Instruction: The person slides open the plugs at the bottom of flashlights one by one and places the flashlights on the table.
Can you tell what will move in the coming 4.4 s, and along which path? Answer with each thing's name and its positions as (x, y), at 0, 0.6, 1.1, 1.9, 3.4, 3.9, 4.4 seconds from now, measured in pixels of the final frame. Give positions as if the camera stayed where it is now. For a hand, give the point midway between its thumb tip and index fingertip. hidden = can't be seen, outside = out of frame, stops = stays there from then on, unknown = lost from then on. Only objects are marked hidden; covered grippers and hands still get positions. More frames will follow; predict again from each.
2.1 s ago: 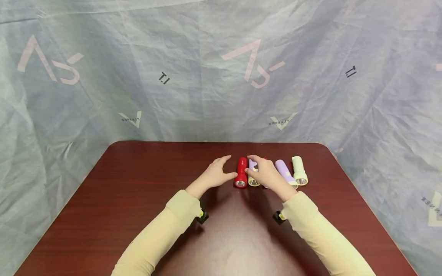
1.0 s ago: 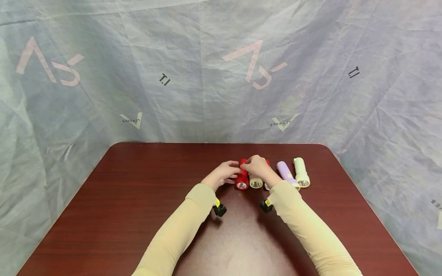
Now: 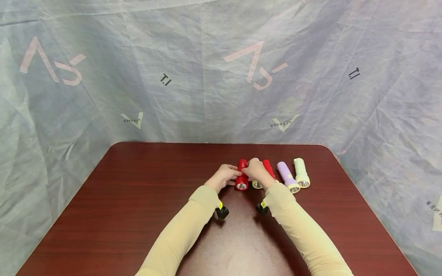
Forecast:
red flashlight: (242, 175) (239, 173) (238, 171) (236, 170) (232, 174) (232, 177) (231, 179)
left hand: (242, 171) (239, 170) (238, 166) (234, 165) (231, 168) (231, 170) (232, 172)
right hand: (245, 168) (243, 167) (243, 166) (240, 164) (238, 169) (236, 168) (235, 167)

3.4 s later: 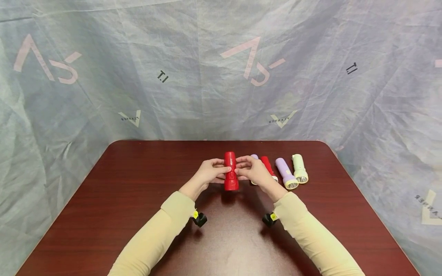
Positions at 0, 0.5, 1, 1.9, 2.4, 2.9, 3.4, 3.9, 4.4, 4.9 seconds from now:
left hand: (229, 165) (229, 167) (230, 169) (230, 162) (230, 159) (231, 158) (228, 156) (229, 158) stops

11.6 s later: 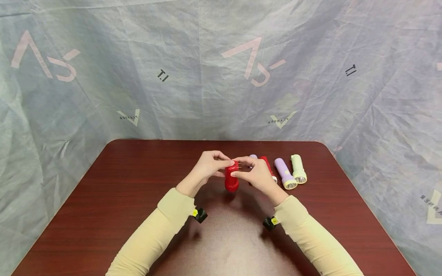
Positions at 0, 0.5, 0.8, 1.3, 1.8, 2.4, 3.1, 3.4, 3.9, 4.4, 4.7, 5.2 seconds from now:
red flashlight: (232, 177) (230, 179) (230, 179) (230, 175) (228, 173) (227, 174) (228, 172) stops
left hand: (233, 162) (232, 163) (231, 162) (229, 156) (226, 157) (226, 162) (226, 159) (225, 156) (225, 156) (223, 158) (223, 162) (224, 169)

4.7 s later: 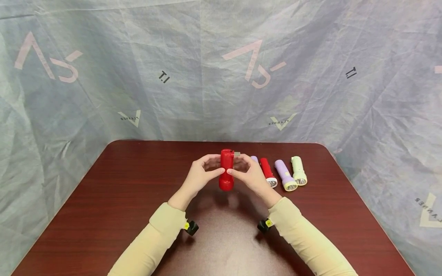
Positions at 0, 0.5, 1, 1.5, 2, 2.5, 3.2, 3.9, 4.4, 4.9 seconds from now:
red flashlight: (227, 170) (227, 170) (224, 170) (218, 166) (208, 161) (197, 160) (184, 162) (178, 168) (179, 169) (178, 171)
left hand: (224, 163) (225, 171) (223, 171) (216, 167) (207, 162) (195, 161) (181, 162) (175, 166) stops
right hand: (230, 165) (230, 166) (228, 164) (223, 165) (214, 168) (202, 167) (187, 168) (181, 173) (181, 175) (180, 176)

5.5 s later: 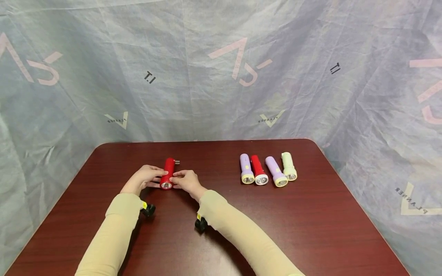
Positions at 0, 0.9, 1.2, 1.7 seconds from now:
left hand: (166, 171) (161, 164) (166, 157) (181, 150)
right hand: (171, 178) (175, 177) (179, 172) (196, 160)

